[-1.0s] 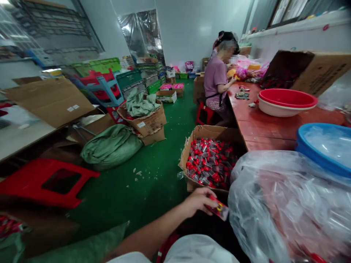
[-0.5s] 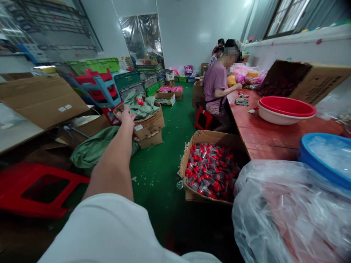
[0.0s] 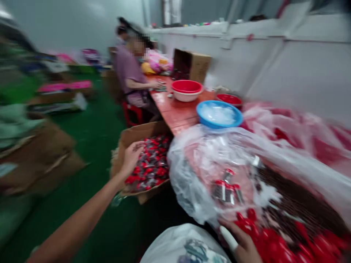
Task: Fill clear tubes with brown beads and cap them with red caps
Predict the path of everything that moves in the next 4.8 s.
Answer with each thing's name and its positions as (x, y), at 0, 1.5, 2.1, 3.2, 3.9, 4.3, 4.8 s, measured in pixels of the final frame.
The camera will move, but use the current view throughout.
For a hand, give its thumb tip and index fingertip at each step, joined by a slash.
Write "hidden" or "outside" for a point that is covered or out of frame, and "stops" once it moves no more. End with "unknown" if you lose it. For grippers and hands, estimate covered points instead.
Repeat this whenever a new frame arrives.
clear plastic tube: hidden hidden (280, 180) (309, 208) (301, 198) (291, 200) (293, 211)
left hand: (146, 148)/(146, 144) (247, 161)/(250, 159) (284, 188)/(282, 184) (312, 208)/(308, 206) (305, 198)/(298, 195) (294, 203)/(290, 199) (296, 216)/(299, 213)

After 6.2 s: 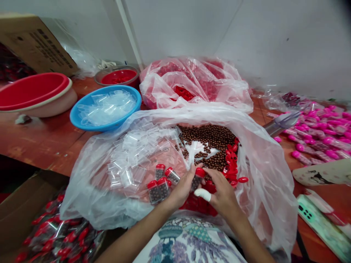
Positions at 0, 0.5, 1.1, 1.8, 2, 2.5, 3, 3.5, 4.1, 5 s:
clear plastic tube: (196, 181) (190, 186) (171, 183) hidden hidden hidden hidden hidden hidden hidden
red cap: (200, 172) (193, 178) (167, 174) hidden hidden hidden hidden hidden hidden hidden
clear plastic tube: hidden hidden hidden (198, 147) (202, 148) (213, 144) (217, 143) (210, 149) (202, 154) (202, 158)
left hand: (194, 166)/(203, 165) (193, 171)/(203, 174) (171, 137)/(173, 133) (195, 151)/(198, 143) (202, 151)/(206, 146) (214, 148)/(217, 140) (219, 147)/(220, 140) (212, 154)/(211, 147) (203, 163)/(204, 150) (203, 162)/(205, 153)
right hand: (200, 188)/(203, 169) (188, 196)/(193, 172) (165, 206)/(168, 176) (234, 174)/(227, 162) (237, 177)/(227, 163) (238, 177)/(230, 162) (241, 179)/(231, 161) (240, 179)/(228, 160) (235, 178)/(224, 162) (240, 173)/(230, 159)

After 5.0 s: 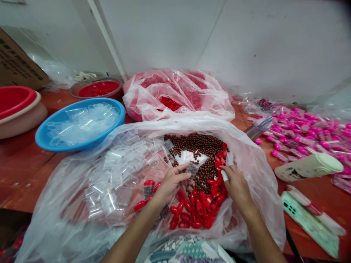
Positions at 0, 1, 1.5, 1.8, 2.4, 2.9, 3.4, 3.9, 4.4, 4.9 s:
clear plastic tube: (191, 170) (199, 180) (196, 182) (194, 186) (197, 197) (198, 197) (194, 208) (197, 211) (196, 216) (192, 207)
red cap: hidden (211, 174) (208, 175) (203, 179) (204, 187) (203, 189) (197, 198) (199, 199) (200, 205) (195, 195)
left hand: (192, 175)/(194, 164) (199, 185)/(201, 172) (194, 186)/(198, 175) (188, 180)/(195, 178) (195, 197)/(199, 186) (198, 198)/(199, 186) (194, 188)/(202, 185) (196, 188)/(204, 183) (196, 188)/(210, 195) (192, 184)/(202, 179)
right hand: (230, 179)/(220, 166) (218, 174)/(221, 168) (214, 182)/(211, 169) (209, 186)/(204, 175) (208, 194)/(202, 181) (204, 205)/(203, 183) (193, 215)/(195, 193) (198, 226)/(196, 193) (208, 213)/(197, 201) (208, 207)/(206, 187)

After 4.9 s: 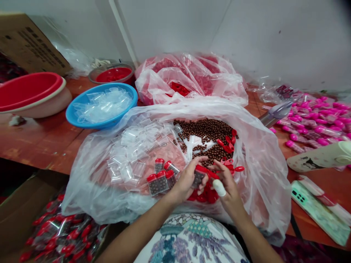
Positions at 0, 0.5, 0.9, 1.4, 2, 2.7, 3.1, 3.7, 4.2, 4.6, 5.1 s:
clear plastic tube: (198, 179) (200, 181) (196, 183) (162, 181) hidden hidden hidden hidden hidden hidden hidden
red cap: (201, 169) (202, 171) (199, 174) (164, 168) hidden hidden hidden hidden hidden hidden hidden
clear plastic tube: hidden hidden hidden hidden (180, 131) (210, 139) (218, 140) (210, 142) (201, 147) (204, 150) (208, 158)
red cap: hidden hidden hidden hidden hidden hidden hidden hidden (229, 151) (229, 152) (214, 152)
left hand: (199, 159)/(209, 158) (195, 160)/(207, 161) (198, 167)/(206, 163) (169, 143)/(173, 140) (184, 132)/(184, 130) (210, 138)/(211, 136) (218, 140)/(218, 139) (209, 145)/(208, 141) (200, 153)/(202, 143) (203, 154)/(204, 147) (207, 165)/(211, 155)
right hand: (213, 180)/(212, 165) (202, 189)/(205, 166) (197, 189)/(198, 169) (166, 193)/(166, 166) (221, 173)/(213, 162) (238, 168)/(226, 152) (238, 160)/(230, 145) (228, 151)/(224, 148) (231, 150)/(236, 140) (230, 152)/(229, 146) (216, 154)/(214, 147)

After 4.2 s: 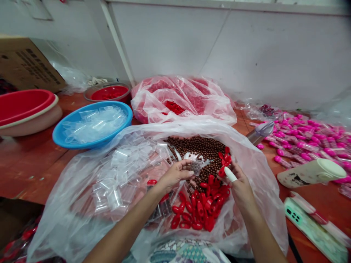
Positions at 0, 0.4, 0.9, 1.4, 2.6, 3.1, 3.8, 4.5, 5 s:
clear plastic tube: (195, 168) (199, 172) (203, 180) (199, 186) (199, 187) (190, 194) (191, 199) (181, 189) (179, 192)
red cap: (223, 172) (223, 173) (209, 173) (206, 179) (202, 178) (195, 184) (193, 189) (182, 179) (181, 181)
left hand: (195, 175)/(196, 164) (198, 176)/(199, 167) (202, 188)/(206, 176) (199, 192)/(202, 180) (197, 189)/(198, 179) (187, 174)/(201, 176) (190, 177)/(204, 187) (179, 173)/(190, 175) (177, 174)/(189, 177)
right hand: (225, 171)/(228, 159) (224, 173)/(223, 166) (211, 175)/(209, 167) (208, 184)/(205, 172) (198, 195)/(201, 174) (191, 204)/(194, 181) (191, 208)/(191, 187) (203, 170)/(193, 165) (195, 168)/(190, 165)

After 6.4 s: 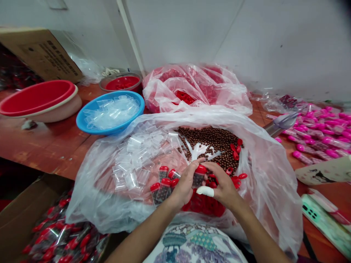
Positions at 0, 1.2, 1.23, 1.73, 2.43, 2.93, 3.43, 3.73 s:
clear plastic tube: (198, 179) (191, 186) (189, 186) (177, 194) hidden hidden hidden hidden
red cap: (201, 169) (192, 175) (190, 176) (176, 183) hidden hidden hidden hidden
bunch of red-capped bead tubes: (165, 186) (165, 186) (165, 186) (168, 191) (173, 178) (114, 209) hidden hidden
left hand: (197, 163)/(204, 158) (181, 167)/(189, 163) (177, 165)/(185, 162) (166, 218)/(158, 175) (169, 195)/(171, 167) (102, 250)/(99, 199) (4, 259)/outside (134, 188)/(141, 182)
right hand: (200, 190)/(202, 165) (192, 195)/(195, 175) (190, 195)/(194, 175) (183, 199)/(175, 174) (170, 192)/(168, 164) (111, 235)/(100, 197) outside (159, 230)/(154, 222)

